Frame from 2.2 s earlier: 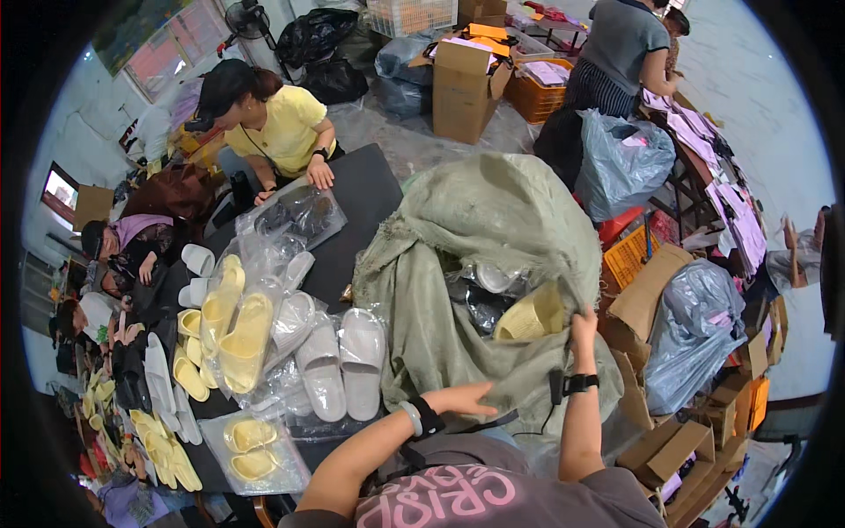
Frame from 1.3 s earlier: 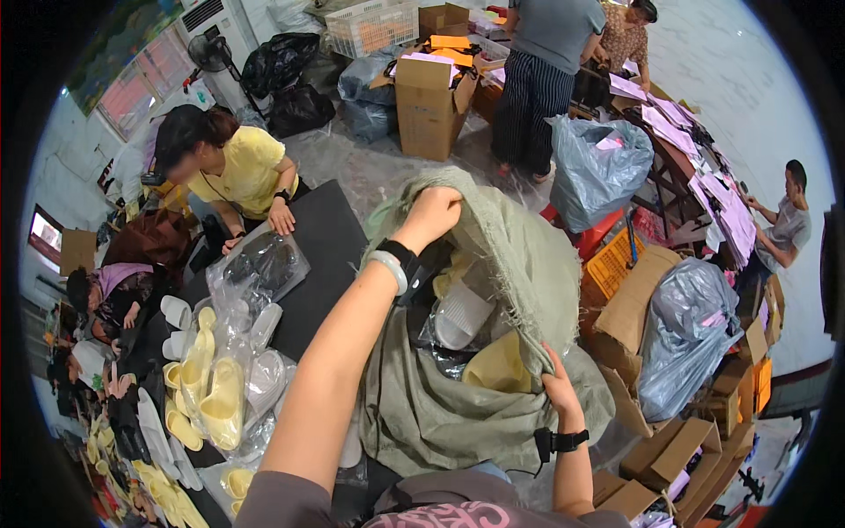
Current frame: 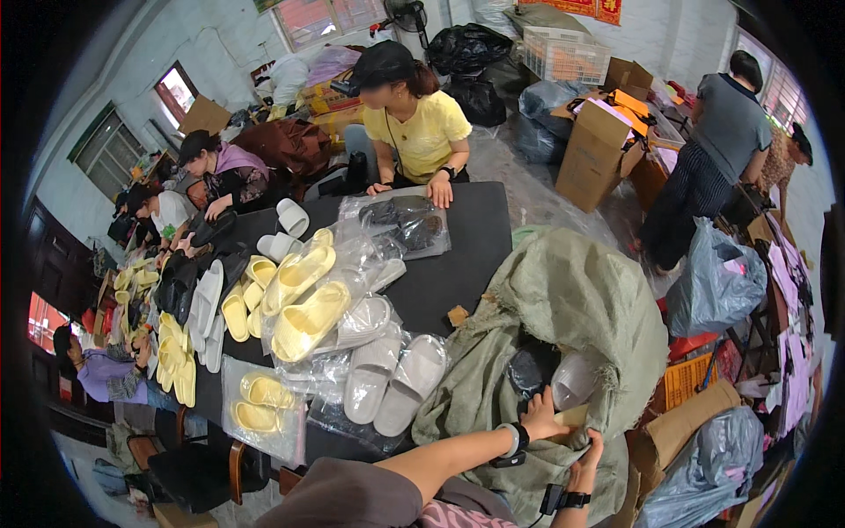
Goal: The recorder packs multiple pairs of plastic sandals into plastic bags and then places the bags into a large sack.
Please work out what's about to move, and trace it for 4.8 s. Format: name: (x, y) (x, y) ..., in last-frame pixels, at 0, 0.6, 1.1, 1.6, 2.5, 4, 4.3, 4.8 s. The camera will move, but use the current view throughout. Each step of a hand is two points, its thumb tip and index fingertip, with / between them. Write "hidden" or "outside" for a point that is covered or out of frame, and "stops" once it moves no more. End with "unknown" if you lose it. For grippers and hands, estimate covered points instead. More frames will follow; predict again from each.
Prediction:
large green woven sack: (554, 350) (551, 347) (559, 344) (555, 364) stops
bunch of bagged grey and black sandals: (557, 376) (553, 377) (556, 370) (439, 277) (431, 283) stops
bagged pair of yellow sandals: (572, 420) (572, 420) (572, 420) (572, 420) (565, 416) (371, 363) (395, 383) (413, 397)
left hand: (567, 432)/(545, 387) (560, 423)/(540, 375) (546, 381)/(543, 369) (402, 320)/(397, 302) (542, 419)/(538, 393) (383, 390)/(371, 362) (401, 403)/(398, 374) (427, 435)/(451, 409)

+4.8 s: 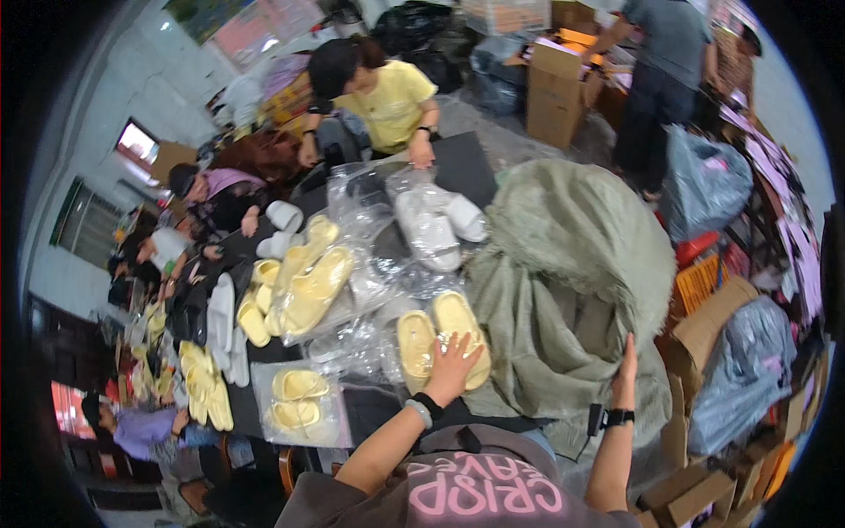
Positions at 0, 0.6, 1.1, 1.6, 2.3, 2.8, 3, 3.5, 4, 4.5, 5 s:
large green woven sack: (570, 284) (561, 289) (562, 285) (573, 286) (621, 280) (626, 295) (599, 289) (599, 290) (592, 284) (587, 271) (591, 269)
bagged pair of yellow sandals: (441, 341) (380, 347) (376, 379) stops
left hand: (464, 379)/(481, 346) (390, 379)/(388, 354) (379, 403)/(378, 383) (505, 365)/(513, 332) (631, 359)/(644, 350) (588, 478)/(583, 477) (577, 451)/(579, 451) (540, 279)/(540, 231) (516, 213)/(518, 205) (506, 198)/(518, 198) (513, 168)/(525, 165)
right hand: (631, 333)/(618, 331) (637, 325)/(626, 325) (638, 321)/(627, 322) (652, 326)/(635, 322) (711, 323)/(696, 319) (659, 346)/(647, 349) (603, 350)/(597, 353) (593, 323)/(584, 324) (637, 332)/(643, 320) (618, 225)/(611, 190) (650, 220)/(643, 201)

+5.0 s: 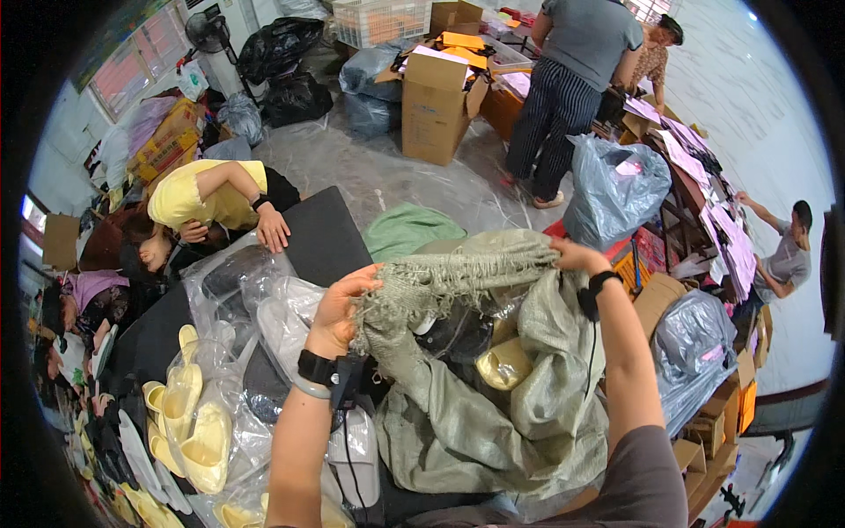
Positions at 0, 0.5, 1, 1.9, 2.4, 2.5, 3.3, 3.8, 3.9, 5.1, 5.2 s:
bagged pair of yellow sandals: (300, 522) (300, 522) (300, 522) (300, 522) (300, 522) (300, 522) outside (325, 514) (324, 514) (311, 523) (309, 524)
bunch of bagged yellow and grey sandals: (504, 360) (504, 360) (504, 360) (504, 360) (490, 343) (484, 337) (440, 394) (269, 445) (299, 435) stops
left hand: (362, 278)/(379, 265) (417, 323)/(410, 304) (410, 310)/(406, 297) (446, 463)/(463, 437) (432, 493)/(436, 480) (428, 497)/(433, 484) outside/(340, 527) outside/(326, 524) outside/(327, 523) outside/(308, 524) outside/(308, 526)
right hand: (547, 263)/(535, 241) (524, 265)/(519, 264) (583, 267)/(588, 239) (582, 360)/(591, 333) (502, 377)/(499, 328) (485, 378)/(480, 331) (496, 422)/(497, 397) (341, 484)/(298, 493) (359, 477)/(314, 482) (471, 488)/(470, 467) (474, 499)/(471, 483)

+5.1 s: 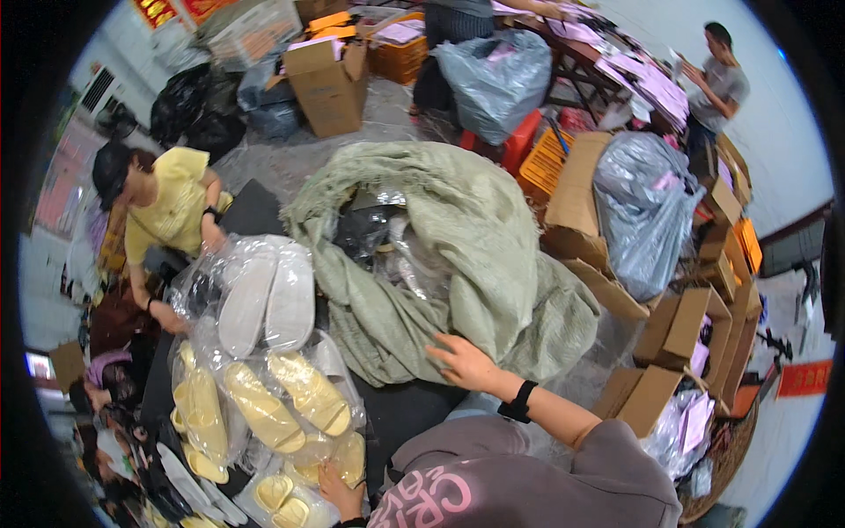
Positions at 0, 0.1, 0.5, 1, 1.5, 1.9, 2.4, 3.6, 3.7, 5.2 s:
left hand: (365, 487)/(326, 462) (365, 491)/(326, 464) (365, 494)/(322, 476) (394, 503)/(360, 518) (440, 526)/outside (446, 521)/(444, 522) outside (287, 527)/(274, 523) (287, 526)/(274, 521) (274, 519)/(261, 513)
right hand: (445, 370)/(430, 345) (446, 378)/(430, 357) (456, 376)/(438, 362) (427, 428)/(400, 428) (389, 472)/(364, 469) (403, 469)/(380, 464) (407, 451)/(391, 445) (411, 490)/(412, 482) (416, 493)/(418, 485) (330, 489)/(321, 485)

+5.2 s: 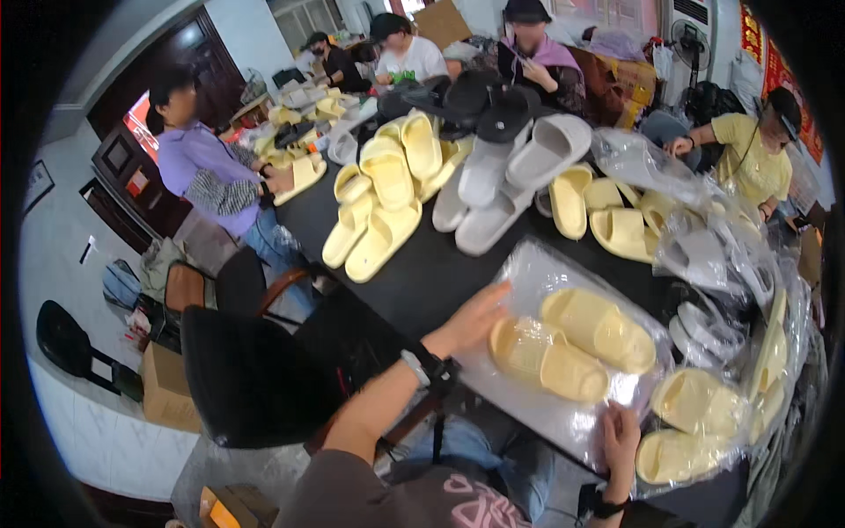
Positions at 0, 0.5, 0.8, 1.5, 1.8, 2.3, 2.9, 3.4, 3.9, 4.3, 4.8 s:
pair of yellow sandals: (573, 346) (573, 346) (573, 346) (573, 346) (573, 346) (573, 346) (573, 346) (575, 348) (712, 436) (573, 407) (597, 373)
left hand: (501, 311)/(508, 288) (392, 384)/(387, 360) (393, 391)/(395, 374) (389, 468)/(385, 473) (356, 479)/(352, 481) (435, 365)/(442, 345) (509, 334)/(514, 302) (505, 334)/(509, 302) (510, 362)/(511, 312) (505, 358)/(510, 318) (506, 355)/(509, 313)
right hand: (609, 426)/(612, 412) (610, 415)/(610, 404) (614, 411)/(614, 400) (616, 409)/(615, 402) (617, 410)/(616, 404) (603, 423)/(606, 406) (595, 382)/(610, 347) (569, 357)/(575, 345) (700, 461)/(723, 444) (566, 438)/(586, 410) (595, 369)/(606, 368)

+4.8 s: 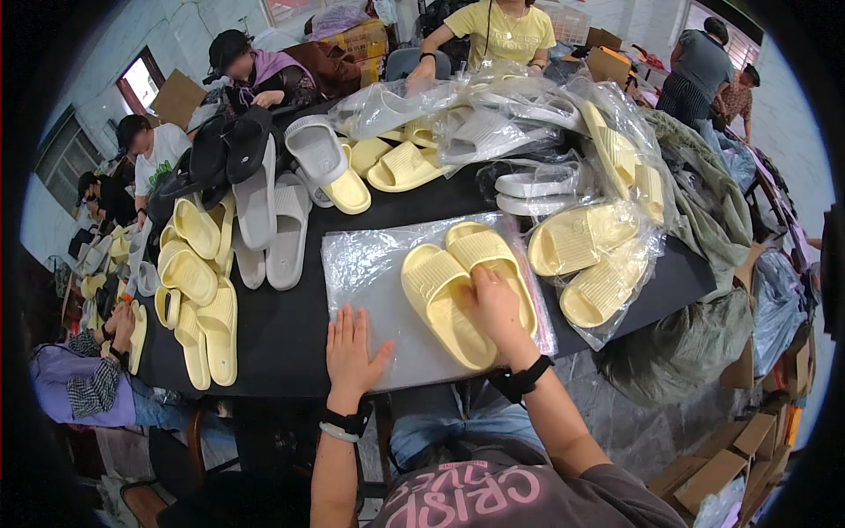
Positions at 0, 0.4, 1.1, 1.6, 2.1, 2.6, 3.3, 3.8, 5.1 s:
bagged pair of yellow sandals: (594, 260) (594, 260) (594, 260) (594, 260) (594, 260) (594, 260) (594, 260) (614, 270) (424, 289)
pair of yellow sandals: (469, 293) (465, 294) (465, 294) (453, 299) (307, 136) (313, 110) stops
left hand: (387, 345)/(358, 311) (381, 319)/(361, 279) (427, 292)/(421, 264) (455, 304)/(447, 282) (308, 125)/(299, 111) (385, 264)/(379, 230) (373, 342)/(351, 311) unknown
right hand: (464, 292)/(473, 284) (514, 320)/(521, 291) (508, 332)/(527, 292) (519, 325)/(527, 292) (513, 327)/(520, 296) (501, 335)/(512, 302) (606, 289)/(626, 259) (664, 265)/(671, 240) (547, 306)/(551, 293)

